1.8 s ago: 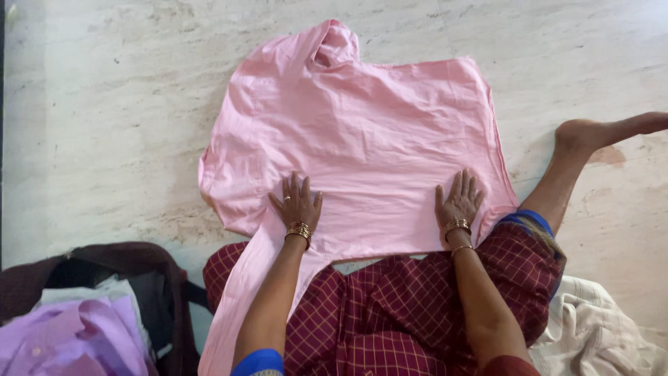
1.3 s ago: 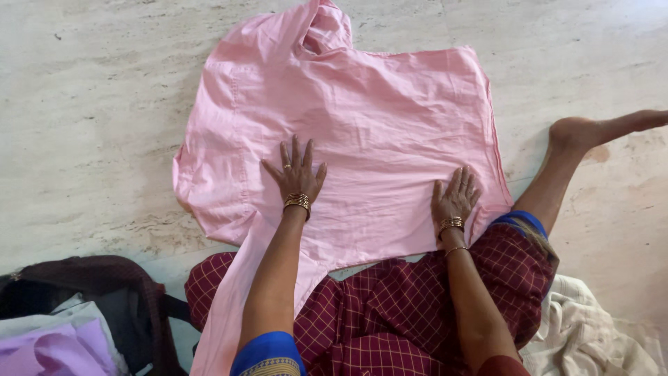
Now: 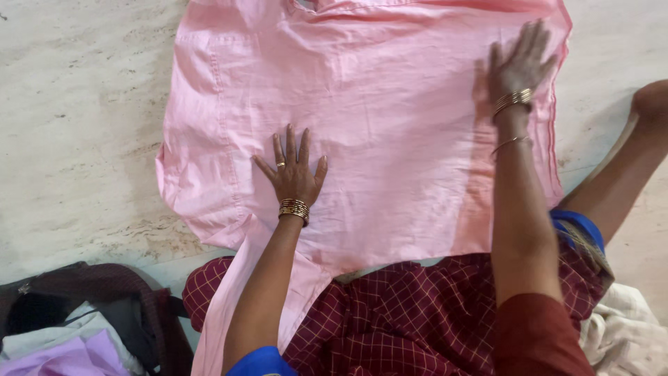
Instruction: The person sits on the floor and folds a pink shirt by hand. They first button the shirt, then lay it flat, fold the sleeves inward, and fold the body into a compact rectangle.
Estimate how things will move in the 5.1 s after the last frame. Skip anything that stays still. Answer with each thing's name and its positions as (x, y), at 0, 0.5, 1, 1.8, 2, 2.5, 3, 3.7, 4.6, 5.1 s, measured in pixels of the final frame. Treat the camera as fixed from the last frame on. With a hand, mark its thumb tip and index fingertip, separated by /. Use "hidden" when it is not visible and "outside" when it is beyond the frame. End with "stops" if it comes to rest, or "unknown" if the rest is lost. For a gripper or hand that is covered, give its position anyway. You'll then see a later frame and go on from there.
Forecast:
pink shirt: (360, 125) (353, 129) (353, 124) (358, 139) (349, 156) (334, 179) (347, 185) (351, 125) (361, 139) (347, 133)
left hand: (324, 157)/(306, 130) (325, 158)/(308, 129) (322, 153)/(305, 125) (321, 154)/(301, 125) (310, 170)/(294, 147) (330, 300)/(327, 279) (307, 291)/(312, 292) (294, 186)/(282, 184) (369, 198)/(360, 169) (363, 198)/(352, 169)
right hand: (485, 49)/(522, 26) (517, 141)/(551, 123) (521, 159)/(559, 151) (453, 175)/(486, 155) (456, 188)/(484, 166) (513, 240)/(505, 216) (548, 248)/(541, 245) (533, 134)/(539, 130) (380, 188)/(396, 159) (454, 157)/(484, 130)

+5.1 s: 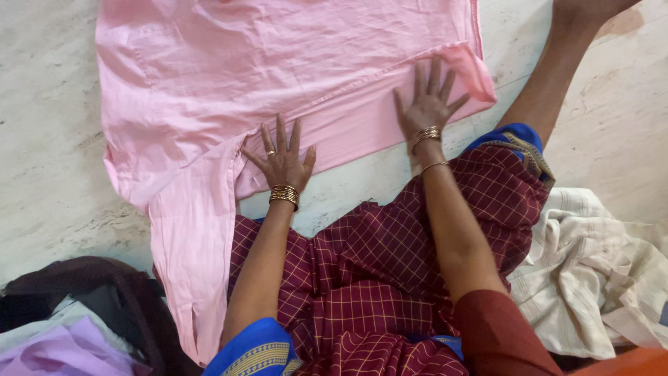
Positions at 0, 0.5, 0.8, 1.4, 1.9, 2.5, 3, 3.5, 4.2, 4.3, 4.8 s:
pink shirt: (284, 81) (275, 97) (276, 121) (251, 202) (278, 153) (296, 127) (297, 92) (323, 76) (322, 65) (310, 67) (317, 79)
left hand: (313, 145)/(297, 118) (304, 154)/(289, 134) (183, 259)/(157, 248) (284, 314)/(280, 275) (263, 220)/(275, 211) (261, 196)/(263, 189) (262, 155)/(261, 155) (286, 121)/(280, 116) (288, 110)/(272, 87) (307, 129)/(293, 101) (313, 163)/(299, 136)
right hand: (388, 90)/(412, 60) (394, 124)/(406, 101) (328, 210)/(326, 202) (309, 328)/(288, 275) (455, 214)/(450, 220) (526, 103)/(522, 104) (494, 110)/(503, 102) (484, 92)/(507, 91) (470, 61)/(488, 45) (430, 78)/(438, 68) (408, 135)/(418, 122)

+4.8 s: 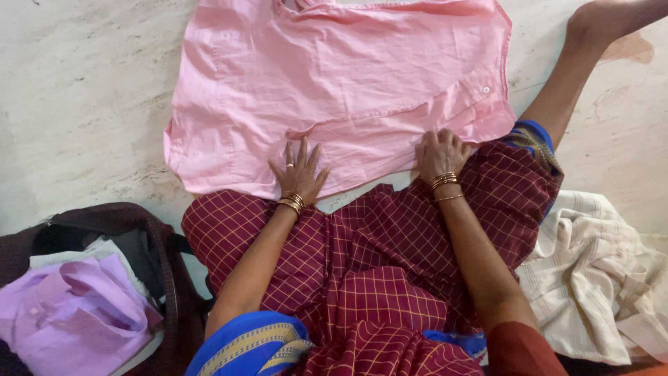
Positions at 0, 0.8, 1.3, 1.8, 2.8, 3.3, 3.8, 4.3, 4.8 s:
pink shirt: (336, 94) (333, 100) (327, 99) (324, 110) (312, 138) (315, 149) (300, 144) (288, 147) (300, 149)
left hand: (327, 166)/(317, 142) (330, 154)/(325, 129) (293, 54)/(293, 49) (288, 94)/(286, 92) (266, 139)/(264, 141) (278, 174)/(275, 169) (274, 167)/(274, 161) (285, 169)/(283, 163) (286, 172)/(286, 167)
right hand: (414, 147)/(424, 136) (423, 115)/(446, 94) (425, 113)/(446, 92) (428, 110)/(449, 88) (488, 97)/(481, 100) (480, 115)/(471, 110) (354, 119)/(354, 114) (293, 36)/(292, 42) (297, 55)/(299, 63)

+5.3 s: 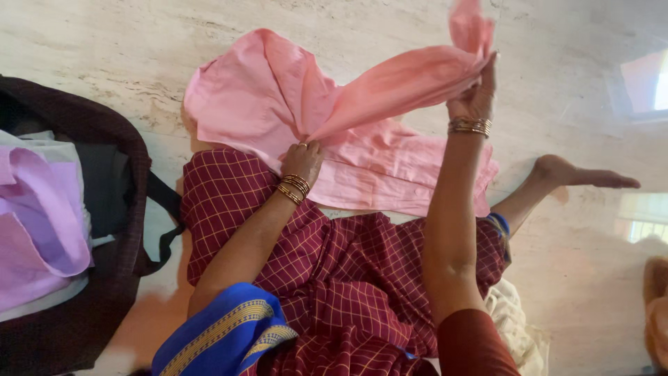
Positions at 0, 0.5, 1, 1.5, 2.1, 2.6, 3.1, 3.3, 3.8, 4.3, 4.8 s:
pink shirt: (332, 141) (347, 148) (355, 151) (357, 156) (373, 159) (371, 158) (381, 155) (372, 149) (371, 146) (364, 138) (360, 129)
left hand: (316, 155)/(315, 150) (324, 160)/(324, 156) (325, 160)/(316, 156) (288, 80)/(278, 83) (345, 173)/(354, 157) (333, 175)/(338, 147) (359, 159)/(355, 134) (366, 150)/(359, 122) (361, 142)/(355, 112) (353, 130)/(345, 99) (300, 88)/(295, 56)
right hand: (495, 57)/(484, 47) (456, 188)/(456, 187) (464, 187)/(461, 190) (463, 195)/(460, 194) (428, 186)/(430, 181) (467, 182)/(472, 178) (464, 156)/(480, 149) (368, 146)/(381, 127) (439, 152)/(456, 138) (421, 163)/(438, 147) (427, 160)/(441, 144)

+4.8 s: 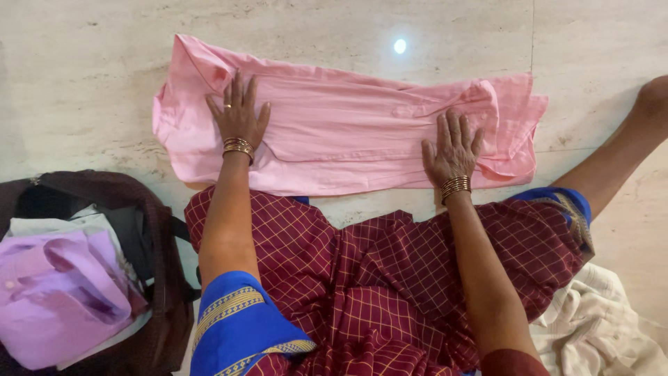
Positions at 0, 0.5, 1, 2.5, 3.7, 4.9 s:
pink shirt: (339, 127) (335, 139) (331, 135) (293, 136) (315, 133) (332, 132)
left hand: (268, 104)/(252, 75) (364, 147)/(358, 118) (355, 148)/(350, 119) (377, 132)/(356, 107) (421, 188)/(421, 165) (365, 162)/(356, 139)
right hand: (427, 141)/(443, 115) (421, 136)/(437, 109) (455, 143)/(468, 122) (405, 168)/(412, 151) (438, 177)/(459, 165) (413, 183)/(434, 171)

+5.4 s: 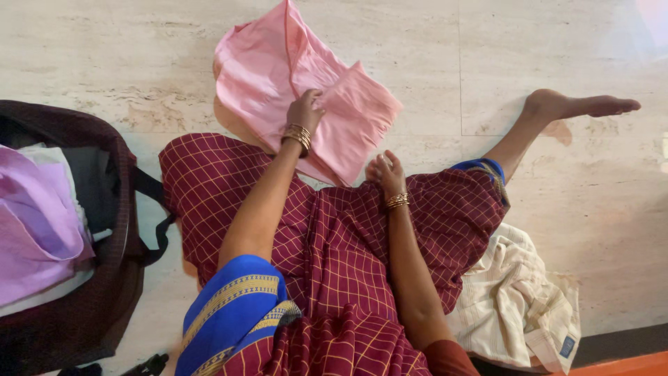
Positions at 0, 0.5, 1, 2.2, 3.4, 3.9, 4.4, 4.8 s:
pink shirt: (303, 94) (307, 98) (332, 117) (353, 136) (354, 139) (350, 123) (347, 131) (345, 132)
left hand: (326, 112)/(319, 93) (328, 126)/(330, 106) (275, 88)/(258, 75) (349, 184)/(348, 182) (346, 141)/(340, 134) (351, 130)/(343, 104) (308, 126)/(311, 130) (311, 144)/(300, 137)
right hand: (377, 157)/(386, 153) (360, 148)/(379, 142) (385, 130)/(401, 115) (416, 185)/(419, 179) (412, 155)/(412, 151) (399, 138)/(404, 130) (389, 149)/(384, 151) (380, 159)/(392, 155)

